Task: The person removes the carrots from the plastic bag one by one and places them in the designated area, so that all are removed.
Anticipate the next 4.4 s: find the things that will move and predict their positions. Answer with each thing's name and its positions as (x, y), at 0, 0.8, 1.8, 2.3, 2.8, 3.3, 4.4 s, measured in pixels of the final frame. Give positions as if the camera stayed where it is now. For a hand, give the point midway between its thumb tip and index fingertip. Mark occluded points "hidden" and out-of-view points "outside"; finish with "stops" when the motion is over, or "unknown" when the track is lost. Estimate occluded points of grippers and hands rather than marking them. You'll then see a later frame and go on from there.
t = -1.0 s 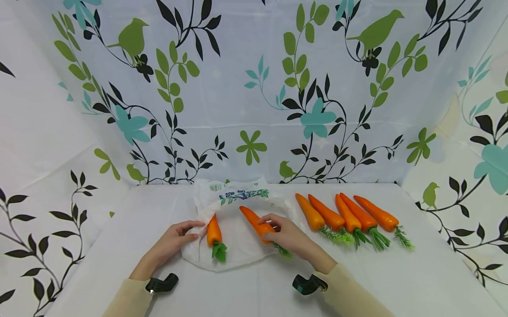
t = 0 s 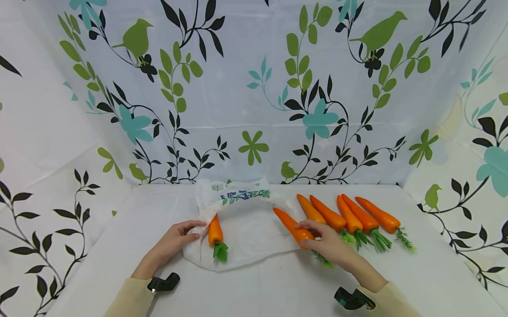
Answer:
orange carrot with feathery leaves: (297, 230) (331, 227) (365, 222) (381, 218) (393, 215) (399, 215) (397, 217)
right hand: (293, 234) (327, 232) (361, 226) (378, 221) (388, 217) (395, 215) (393, 218)

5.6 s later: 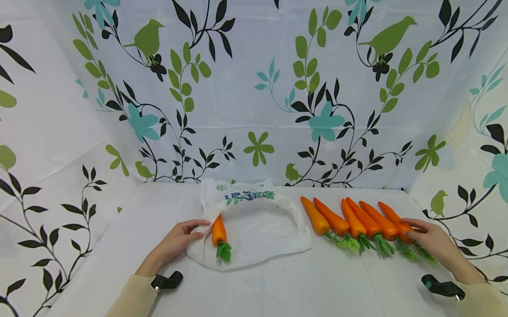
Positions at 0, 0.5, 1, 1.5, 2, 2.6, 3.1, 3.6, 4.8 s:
right hand: (397, 224) (401, 220) (389, 216) (362, 223) (335, 228) (302, 231) (270, 234) (245, 235) (214, 234)

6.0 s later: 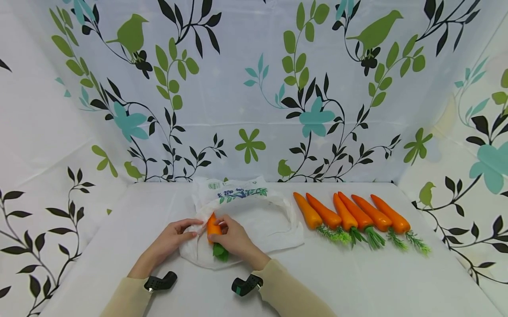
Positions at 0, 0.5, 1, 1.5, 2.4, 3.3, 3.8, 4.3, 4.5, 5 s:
orange carrot with broad green leaves: (214, 230) (215, 230) (217, 230) (222, 227) (238, 224) (262, 221) (273, 220) (283, 218) (289, 216) (308, 208)
right hand: (208, 230) (209, 229) (209, 232) (215, 232) (235, 229) (260, 225) (272, 224) (283, 223) (289, 222) (308, 212)

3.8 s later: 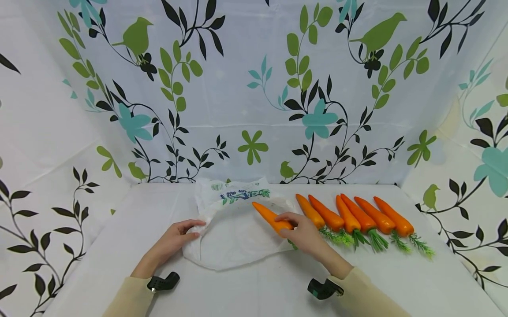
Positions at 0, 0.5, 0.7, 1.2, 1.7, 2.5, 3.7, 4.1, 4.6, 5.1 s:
orange carrot with broad green leaves: (275, 221) (286, 219) (291, 218) (311, 209) (336, 201) (368, 197) (396, 200) (399, 203) (401, 209) (396, 210)
right hand: (274, 226) (285, 225) (291, 223) (310, 213) (333, 204) (363, 201) (395, 203) (399, 206) (402, 212) (399, 214)

